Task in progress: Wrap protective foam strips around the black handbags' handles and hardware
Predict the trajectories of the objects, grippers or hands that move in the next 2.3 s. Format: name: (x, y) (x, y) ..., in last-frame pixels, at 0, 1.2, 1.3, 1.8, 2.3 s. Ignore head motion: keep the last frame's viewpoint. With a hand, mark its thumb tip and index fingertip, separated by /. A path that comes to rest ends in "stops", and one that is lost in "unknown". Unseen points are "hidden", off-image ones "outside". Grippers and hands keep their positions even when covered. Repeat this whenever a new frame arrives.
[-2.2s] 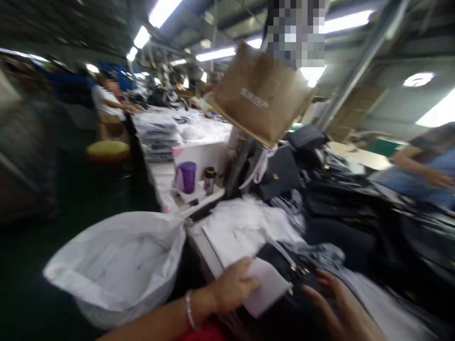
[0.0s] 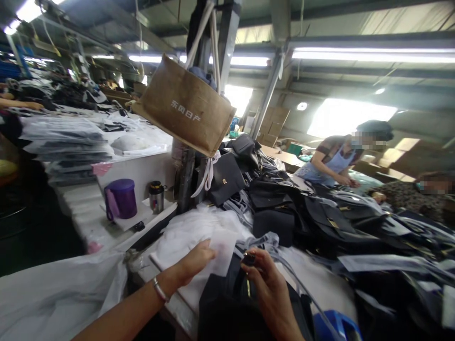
white foam sheet: (220, 253) (238, 260) (238, 262) (238, 257) (243, 254)
black handbag with gold hardware: (238, 310) (239, 294) (238, 298) (239, 295) (240, 291)
left hand: (220, 255)/(229, 250) (245, 259)/(251, 252) (245, 259)/(253, 254) (245, 257)/(252, 249) (251, 251)/(256, 247)
right hand: (247, 264)/(248, 255) (254, 247)/(261, 242) (252, 252)/(257, 256) (248, 239)/(245, 240) (252, 238)/(251, 238)

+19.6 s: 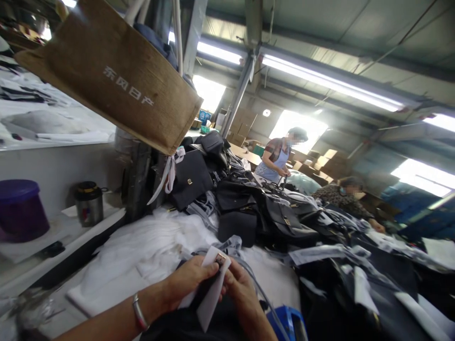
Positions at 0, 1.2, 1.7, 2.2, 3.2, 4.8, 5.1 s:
white foam sheet: (213, 284) (221, 265) (220, 267) (219, 268) (227, 275) (225, 276) (222, 275)
black handbag with gold hardware: (199, 322) (223, 319) (222, 322) (222, 324) (217, 321) (230, 337) outside
left hand: (223, 262)/(228, 274) (229, 269)/(223, 289) unknown
right hand: (226, 269)/(216, 260) (226, 264)/(227, 267) unknown

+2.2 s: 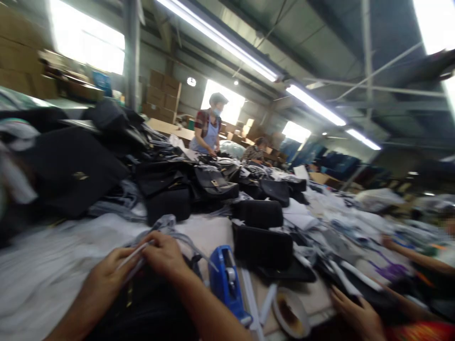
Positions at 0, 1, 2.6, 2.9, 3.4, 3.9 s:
white foam sheet: (135, 258) (145, 259) (138, 263) (135, 263) (135, 262) (128, 268)
black handbag with gold hardware: (146, 305) (135, 308) (151, 311) (148, 317) (148, 318) (128, 323)
left hand: (152, 249)/(148, 251) (138, 268)/(151, 265) (148, 260)/(143, 273) (143, 263)/(142, 274) (145, 260)/(145, 267) (140, 261)/(143, 270)
right hand: (145, 254)/(140, 249) (146, 251)/(149, 250) (250, 298)/(254, 316) (245, 301)/(250, 316) (251, 330)/outside unknown

